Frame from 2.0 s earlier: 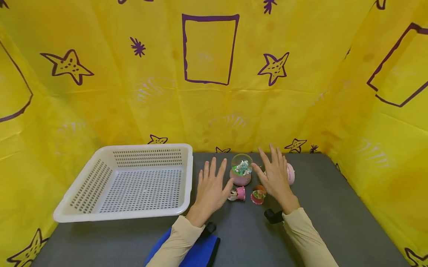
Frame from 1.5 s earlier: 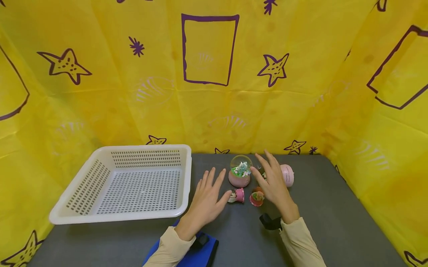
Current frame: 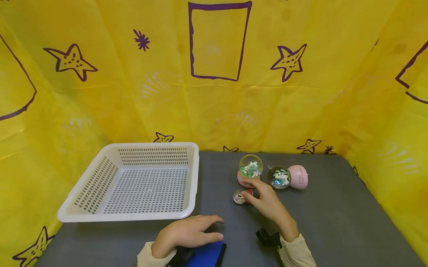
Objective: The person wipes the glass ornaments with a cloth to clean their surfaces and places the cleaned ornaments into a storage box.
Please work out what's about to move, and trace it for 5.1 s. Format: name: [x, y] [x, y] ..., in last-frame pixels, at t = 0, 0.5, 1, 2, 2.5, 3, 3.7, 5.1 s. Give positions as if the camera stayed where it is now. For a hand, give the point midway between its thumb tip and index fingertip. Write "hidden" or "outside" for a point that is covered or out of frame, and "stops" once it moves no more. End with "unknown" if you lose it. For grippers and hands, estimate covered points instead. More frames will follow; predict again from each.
blue cloth with black trim: [202, 254] [203, 253] [203, 251] [220, 258] [224, 251] [222, 242] [213, 206] [211, 194]
small snow globe with bright pink base: [243, 197] [243, 197] [241, 196] [241, 196] [242, 197] [241, 195] [247, 183] [232, 197]
left hand: [221, 234] [214, 248] [213, 248] outside [220, 254] [228, 236] [206, 189] [206, 189]
right hand: [240, 189] [235, 200] [236, 197] [237, 197] [237, 197] [236, 195] [242, 183] [224, 190]

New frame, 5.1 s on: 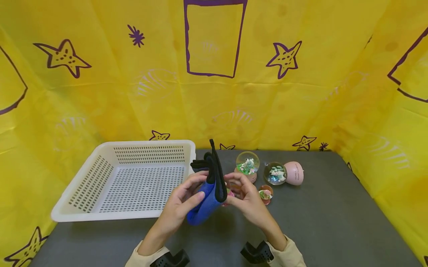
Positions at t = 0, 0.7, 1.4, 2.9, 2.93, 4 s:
blue cloth with black trim: [208, 191] [215, 198] [209, 195] [208, 196] stops
right hand: [220, 187] [220, 189] [219, 192] [220, 193] [220, 193] [226, 195]

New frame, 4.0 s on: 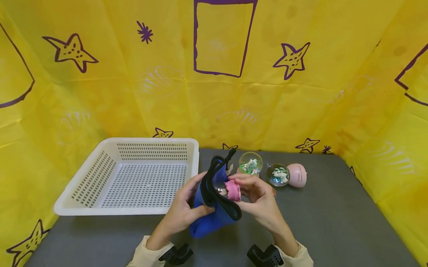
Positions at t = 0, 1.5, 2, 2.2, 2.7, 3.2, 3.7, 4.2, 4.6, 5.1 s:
blue cloth with black trim: [213, 197] [210, 199] [209, 194] [209, 194] [206, 194] [206, 193] [204, 195] stops
small snow globe with bright pink base: [228, 190] [228, 192] [225, 192] [223, 192] [222, 195] [220, 191] [220, 193] [220, 196] [223, 194] [222, 192]
right hand: [231, 194] [228, 196] [224, 193] [223, 195] [222, 197] [221, 197] [221, 198] [219, 201] [221, 199] [221, 197]

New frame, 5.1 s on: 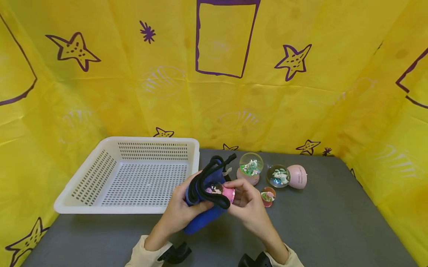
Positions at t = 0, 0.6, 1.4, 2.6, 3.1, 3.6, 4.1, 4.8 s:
right hand: [220, 197] [220, 197] [223, 188] [225, 200] [225, 193] [228, 191] [228, 193] [225, 198]

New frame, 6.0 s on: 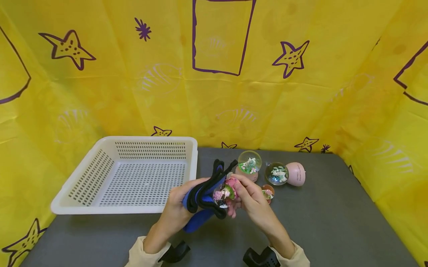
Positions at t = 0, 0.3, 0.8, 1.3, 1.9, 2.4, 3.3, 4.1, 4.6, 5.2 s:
small snow globe with bright pink base: [226, 192] [223, 191] [221, 192] [223, 190] [222, 181] [222, 186] [225, 195] [225, 191] [225, 189] [223, 187]
left hand: [207, 192] [211, 193] [207, 191] [202, 186] [201, 185] [199, 182] [206, 184] stops
right hand: [226, 183] [225, 184] [222, 195] [222, 196] [224, 183] [224, 187] [222, 187] [219, 195] [219, 193] [220, 190]

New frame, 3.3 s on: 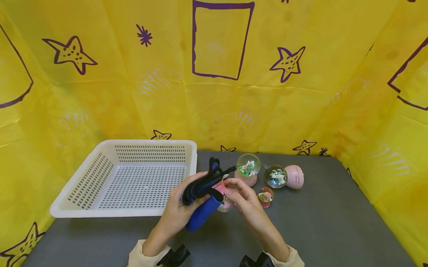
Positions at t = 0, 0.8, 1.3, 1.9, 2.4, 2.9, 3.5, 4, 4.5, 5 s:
small snow globe with bright pink base: [224, 197] [224, 193] [224, 191] [222, 190] [220, 193] [218, 188] [221, 189] [219, 190] stops
right hand: [221, 189] [218, 197] [218, 195] [219, 192] [217, 201] [214, 191] [220, 196] [217, 196] stops

